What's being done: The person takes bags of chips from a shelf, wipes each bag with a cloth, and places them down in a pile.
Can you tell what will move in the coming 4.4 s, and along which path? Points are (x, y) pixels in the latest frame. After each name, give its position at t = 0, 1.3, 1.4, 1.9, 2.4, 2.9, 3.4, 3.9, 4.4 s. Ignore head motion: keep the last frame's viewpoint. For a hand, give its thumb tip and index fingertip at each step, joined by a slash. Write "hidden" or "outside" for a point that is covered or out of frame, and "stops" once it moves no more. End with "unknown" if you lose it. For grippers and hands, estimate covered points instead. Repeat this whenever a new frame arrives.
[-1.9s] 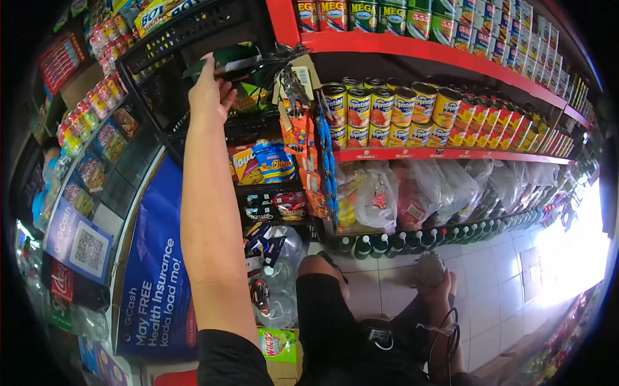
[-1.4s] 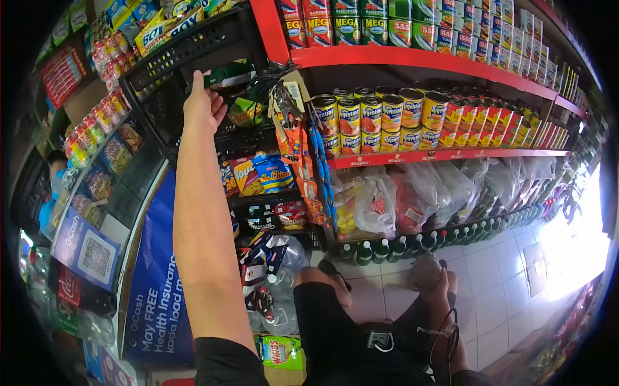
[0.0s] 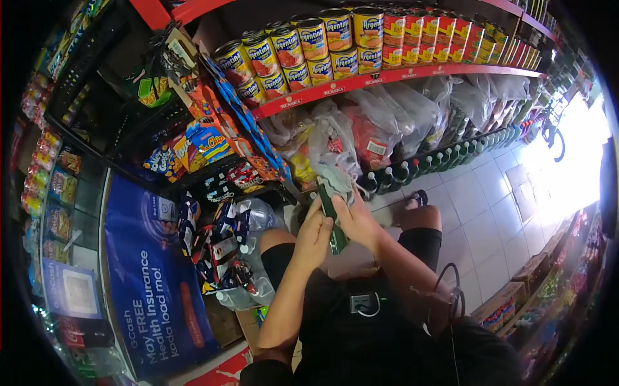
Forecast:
green Piattos chip bag: (331, 218) (334, 207) (321, 209) (319, 211) (338, 214) (329, 222) (352, 234) (345, 219) (337, 227)
blue-grey wiping cloth: (336, 183) (329, 212) (355, 203) (353, 205) (319, 209) (377, 217) (390, 227) (380, 199) (358, 194)
left hand: (329, 218)/(333, 215) (302, 215)/(307, 209) (301, 217)/(306, 209) (300, 219)/(306, 212) (318, 229)/(324, 219) (296, 231)/(302, 231) (320, 239)/(327, 216) (321, 220)/(322, 212) (320, 226)/(328, 221)
right hand: (330, 206)/(335, 180) (341, 235)/(335, 206) (352, 221)/(352, 194) (352, 218)/(354, 194) (331, 228)/(318, 204) (367, 208)/(352, 213) (380, 208)/(364, 212) (374, 212)/(370, 211) (355, 213)/(358, 192)

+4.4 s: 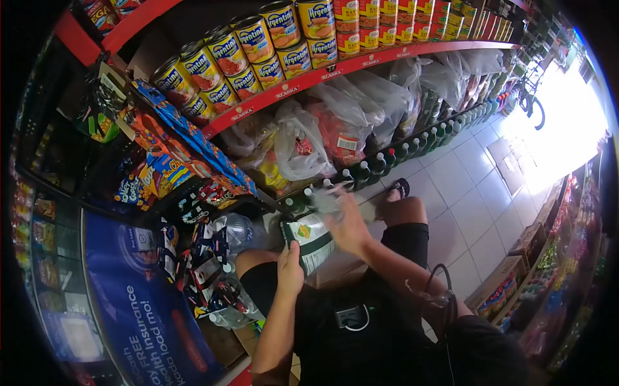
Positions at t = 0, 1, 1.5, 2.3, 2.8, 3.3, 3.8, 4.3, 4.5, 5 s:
green Piattos chip bag: (311, 239) (231, 231) (246, 270) (277, 270) (278, 255) (274, 248) (269, 251) (275, 252) (272, 253) (272, 247)
blue-grey wiping cloth: (329, 201) (370, 204) (379, 209) (369, 220) (359, 222) (367, 222) (356, 217) (356, 225) stops
left hand: (292, 241)/(301, 234) (205, 260)/(212, 244) (234, 288)/(238, 278) (285, 284)/(284, 288) (280, 268)/(281, 267) (281, 254)/(279, 253) (281, 258)/(277, 259) (293, 276)/(288, 274) (281, 280)/(286, 278) (277, 290)/(279, 286)
right hand: (328, 222)/(328, 199) (380, 196)/(367, 197) (394, 199)/(380, 199) (380, 207)/(365, 209) (372, 208)/(358, 210) (379, 208)/(367, 211) (365, 204)/(353, 209) (364, 210)/(350, 215) (368, 213)/(354, 217) (364, 214)/(350, 212)

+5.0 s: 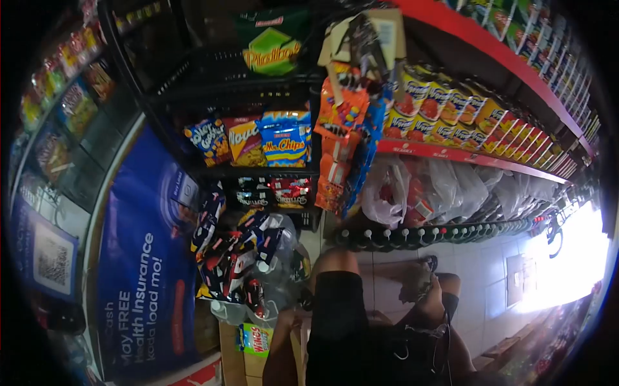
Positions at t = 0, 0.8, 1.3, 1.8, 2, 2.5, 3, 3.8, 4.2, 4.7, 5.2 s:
green Piattos chip bag: (272, 45) (272, 45) (272, 45) (272, 45) (272, 45) (271, 39) (218, 121) (396, 278) (392, 273) (390, 277) (387, 279)
blue-grey wiping cloth: (417, 281) (458, 345) (457, 256) (426, 272) (427, 276) (423, 273) (421, 270) (429, 284) (423, 282) (405, 262) (409, 268)
left hand: (294, 307)/(296, 304) (302, 270)/(294, 259) (298, 285)/(297, 277) (303, 216)/(291, 201) (286, 77)/(274, 32) (252, 28)/(257, 6) (197, 107)/(187, 87) (391, 264)/(392, 274) (384, 269)/(377, 282) (389, 281)/(387, 286) (384, 282)/(383, 287)
right hand: (427, 276)/(415, 270) (462, 327)/(461, 309) (463, 261)/(454, 240) (427, 279)/(423, 271) (434, 275)/(425, 269) (431, 275)/(421, 267) (427, 275)/(421, 281) (431, 277)/(421, 275) (422, 279)/(413, 279) (404, 274)/(409, 251) (406, 279)/(406, 264)

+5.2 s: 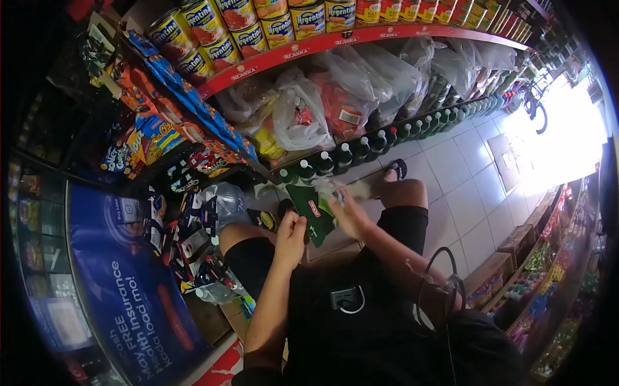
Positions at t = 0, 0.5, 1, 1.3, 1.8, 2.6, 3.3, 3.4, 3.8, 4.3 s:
green Piattos chip bag: (314, 210) (314, 202) (326, 208) (306, 195) (313, 217) (317, 195) (319, 190) (326, 193) (303, 204) (228, 197)
blue-grey wiping cloth: (329, 191) (298, 196) (304, 200) (305, 226) (319, 184) (357, 208) (347, 158) (328, 179) (315, 181) (370, 190)
left hand: (303, 217)/(305, 222) (303, 223)/(304, 220) (314, 223)/(316, 218) (285, 216)/(284, 216) (291, 225)/(290, 232) (286, 221)/(286, 221) (307, 199)/(306, 198) (313, 201)/(315, 200) (292, 197)/(303, 196) (200, 212)/(212, 203)
right hand: (327, 206)/(327, 186) (311, 219)/(302, 194) (317, 222)/(304, 197) (322, 245)/(306, 221) (325, 193)/(328, 193) (364, 172)/(343, 177) (350, 181)/(346, 171) (333, 193)/(332, 168) (328, 199)/(326, 179) (383, 178)/(367, 173)

